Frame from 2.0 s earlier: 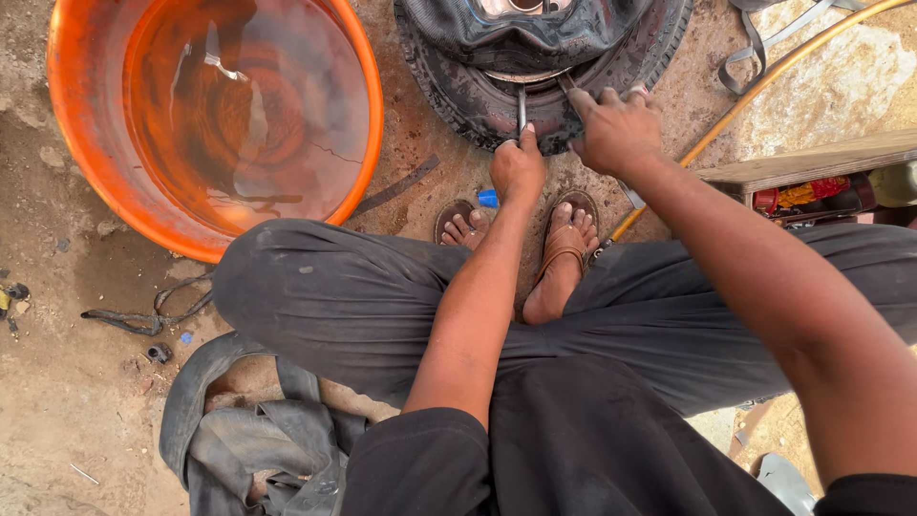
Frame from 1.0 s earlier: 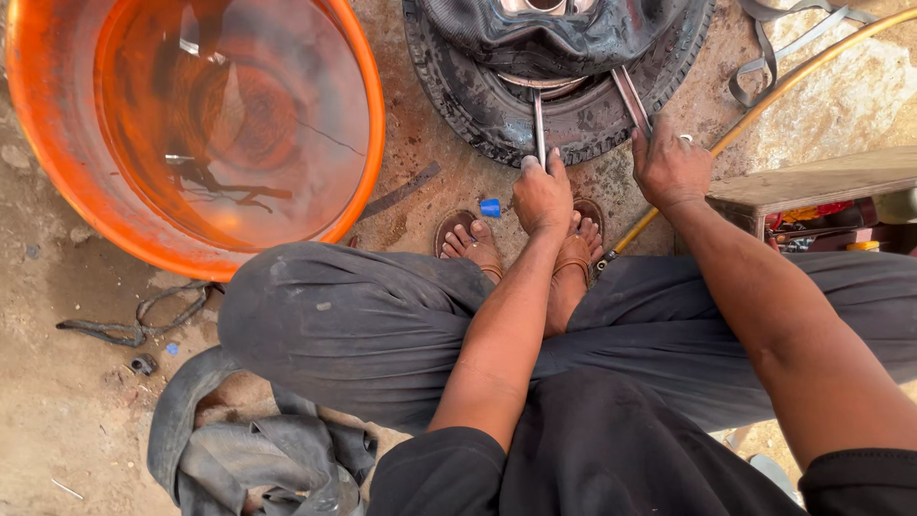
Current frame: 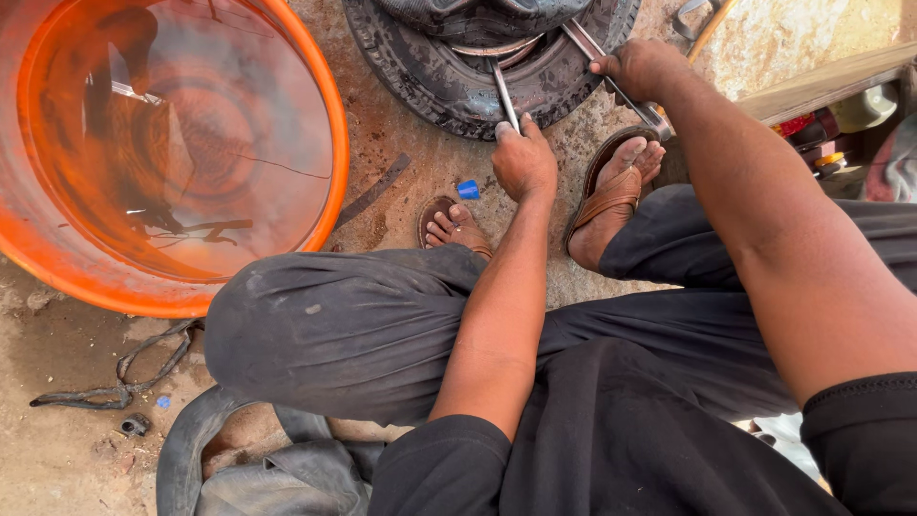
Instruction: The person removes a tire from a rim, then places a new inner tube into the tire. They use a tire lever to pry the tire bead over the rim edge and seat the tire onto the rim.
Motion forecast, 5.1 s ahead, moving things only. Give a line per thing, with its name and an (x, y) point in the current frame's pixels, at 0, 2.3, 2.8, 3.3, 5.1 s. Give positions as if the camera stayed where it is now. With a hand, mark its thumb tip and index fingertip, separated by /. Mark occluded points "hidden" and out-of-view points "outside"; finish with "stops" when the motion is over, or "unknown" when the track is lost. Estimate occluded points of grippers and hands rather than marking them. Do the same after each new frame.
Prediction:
black inner tube with blue stripe: (480, 20) (496, 70) (498, 86) (485, 103) (472, 109)
thin steel tire lever: (506, 100) hidden hidden hidden (480, 144)
left hand: (526, 115)/(521, 132) (503, 88)/(493, 93) (495, 122)/(481, 122) (502, 140)/(463, 135) (492, 140)/(468, 141)

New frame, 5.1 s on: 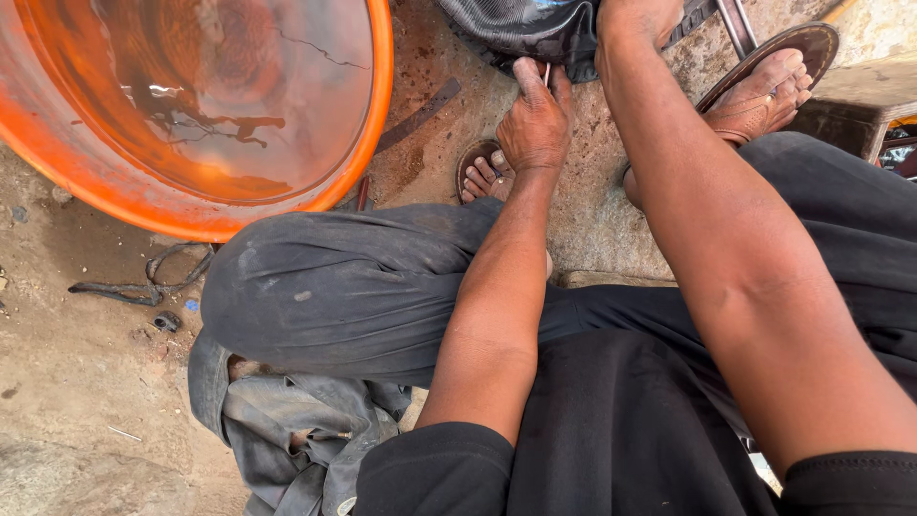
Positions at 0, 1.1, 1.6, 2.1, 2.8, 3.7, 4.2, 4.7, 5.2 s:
black inner tube with blue stripe: (545, 29) (530, 15) outside outside outside outside outside outside outside
thin steel tire lever: (546, 76) (547, 77) (558, 66) (558, 55) (583, 64) (661, 57) (708, 53) stops
long flat steel tire lever: (736, 29) (736, 29) (764, 18) (798, 4) (765, 52) (721, 121) stops
left hand: (561, 73)/(532, 70) (564, 74)/(530, 69) (573, 62)/(543, 63) (574, 52)/(540, 56) (617, 46)/(621, 69) (638, 205)/outside outside outside outside

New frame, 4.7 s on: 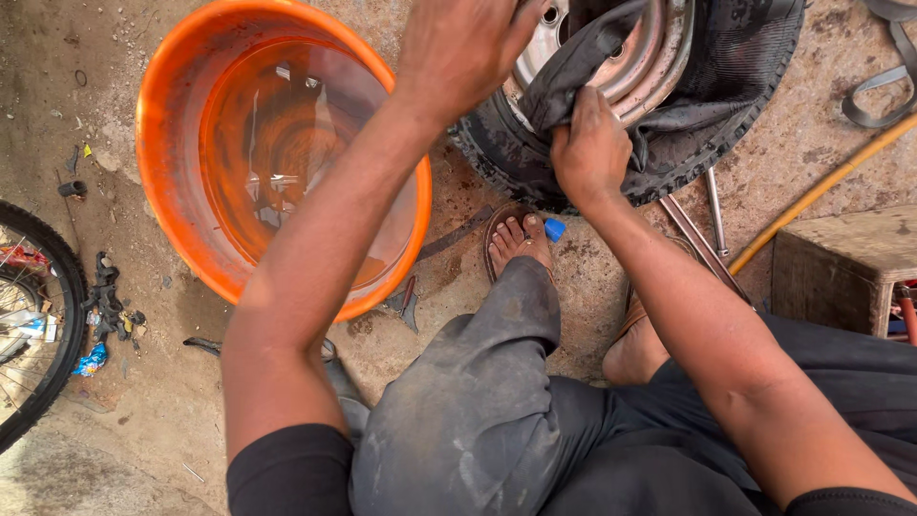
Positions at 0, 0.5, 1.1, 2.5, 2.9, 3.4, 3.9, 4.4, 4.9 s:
black tire on steel rim: (616, 64) (616, 64) (601, 128) (592, 173) (590, 167) (589, 192) (596, 187) stops
black inner tube with blue stripe: (580, 72) (588, 61) (590, 97) (616, 120) (622, 121) (630, 141) (616, 143) (577, 139) (561, 157)
left hand: (525, 25)/(512, 12) (521, 107)/(506, 87) (560, 213)/(544, 212) (594, 233)/(552, 234) (616, 248)/(579, 244) (606, 287)/(566, 252) (603, 293)/(572, 252) stops
right hand: (569, 127)/(584, 107) (571, 127)/(586, 93) (602, 252)/(621, 194) (617, 206)/(628, 166) (634, 217)/(628, 193) (619, 247)/(613, 223) (612, 260)/(597, 258) (576, 198)/(590, 165) (598, 236)/(606, 153)

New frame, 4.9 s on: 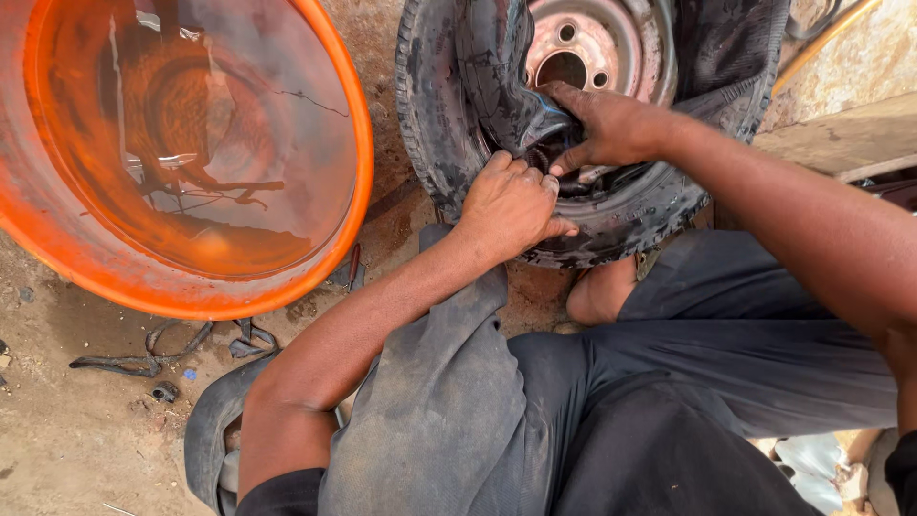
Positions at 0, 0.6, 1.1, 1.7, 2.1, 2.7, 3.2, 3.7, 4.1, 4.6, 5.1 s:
black tire on steel rim: (585, 89) (584, 88) (589, 83) (589, 79) (574, 82) (565, 74) (570, 76) (591, 74) (599, 76) (598, 81) (597, 101)
black inner tube with blue stripe: (509, 86) (491, 76) (494, 76) (530, 49) (507, 30) outside outside (512, 21) (503, 27) (542, 14) (517, 52)
left hand: (574, 235)/(534, 190) (571, 237)/(538, 190) (569, 231)/(532, 186) (572, 235)/(533, 198) (568, 225)/(539, 182) (555, 216)/(542, 174) (479, 123)/(476, 87) (566, 182)/(532, 149) (562, 193)/(519, 177) (568, 203)/(522, 181) (565, 237)/(521, 214)
right hand: (556, 170)/(556, 78) (548, 177)/(543, 179) (517, 131)/(516, 91) (510, 122)/(506, 113) (521, 125)/(507, 151) (503, 137)/(547, 179) (488, 192)/(532, 211) (599, 194)/(651, 177) (490, 110)/(528, 66) (575, 54)/(598, 37) (514, 180)/(517, 188)

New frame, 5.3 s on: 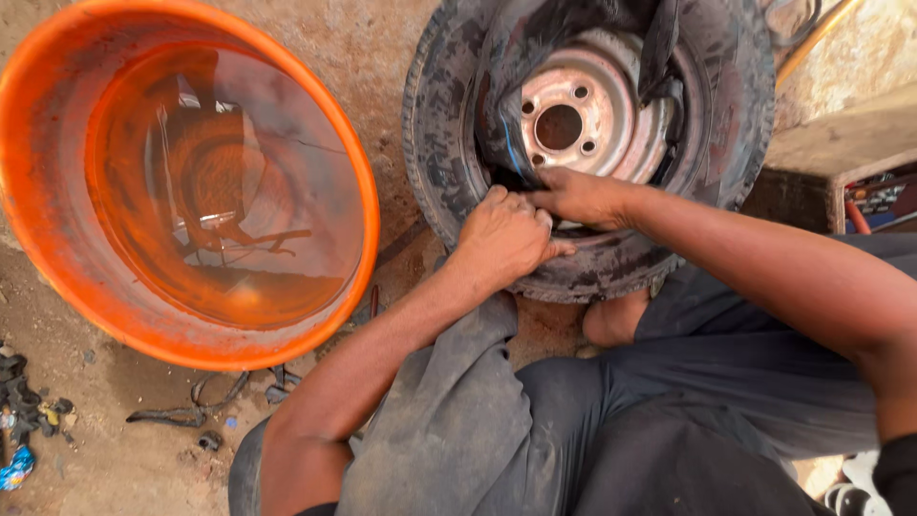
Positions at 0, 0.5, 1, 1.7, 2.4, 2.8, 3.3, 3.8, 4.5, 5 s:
black tire on steel rim: (585, 126) (581, 130) (588, 123) (596, 115) (581, 107) (564, 118) stops
black inner tube with blue stripe: (504, 86) (511, 98) (517, 94) (515, 111) (507, 90) (498, 75) (488, 125) (490, 120) stops
left hand: (570, 246)/(529, 220) (569, 238)/(532, 221) (522, 201)/(499, 176) (567, 214)/(525, 181) (577, 237)/(522, 225) (580, 248)/(522, 238) (585, 251)/(530, 234) (577, 265)/(532, 230) (585, 239)/(530, 219) (564, 230)/(541, 193)
right hand: (524, 193)/(524, 189) (538, 179)/(541, 223) (562, 225)/(590, 216) (624, 205)/(652, 184) (493, 125)/(488, 82) (485, 167)/(462, 122) (543, 182)/(539, 140) (535, 228)/(516, 208) (595, 254)/(562, 225) (559, 248)/(573, 225)

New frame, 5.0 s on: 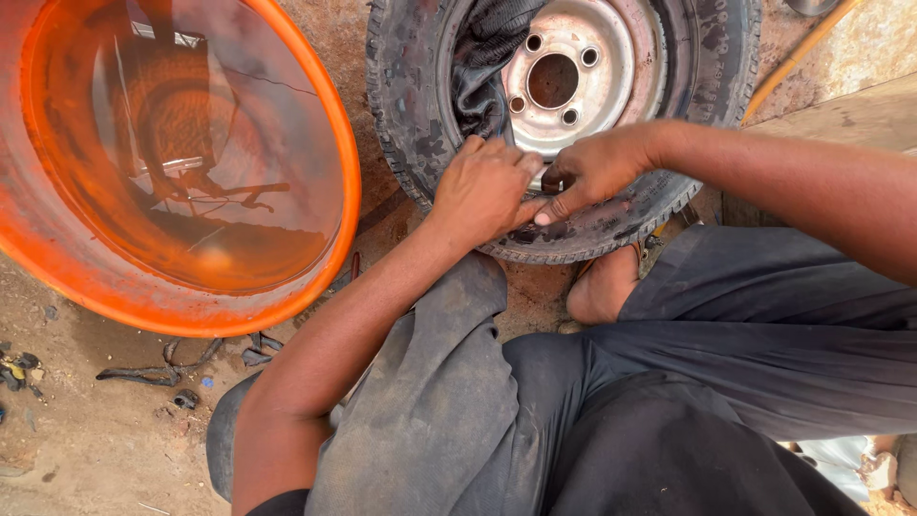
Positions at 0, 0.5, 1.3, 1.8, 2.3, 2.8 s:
black inner tube with blue stripe: (481, 79) (496, 60) (474, 90) (517, 172) (528, 169) hidden
left hand: (547, 204)/(527, 164) (515, 186)/(475, 141) (546, 266)/(502, 209) (545, 265)/(493, 219) (551, 266)/(496, 220) (554, 260)/(507, 207)
right hand: (541, 222)/(559, 197) (547, 237)/(574, 198) (492, 158)/(470, 95) (422, 126)/(411, 88) (460, 126)/(458, 41) (498, 192)/(459, 127)

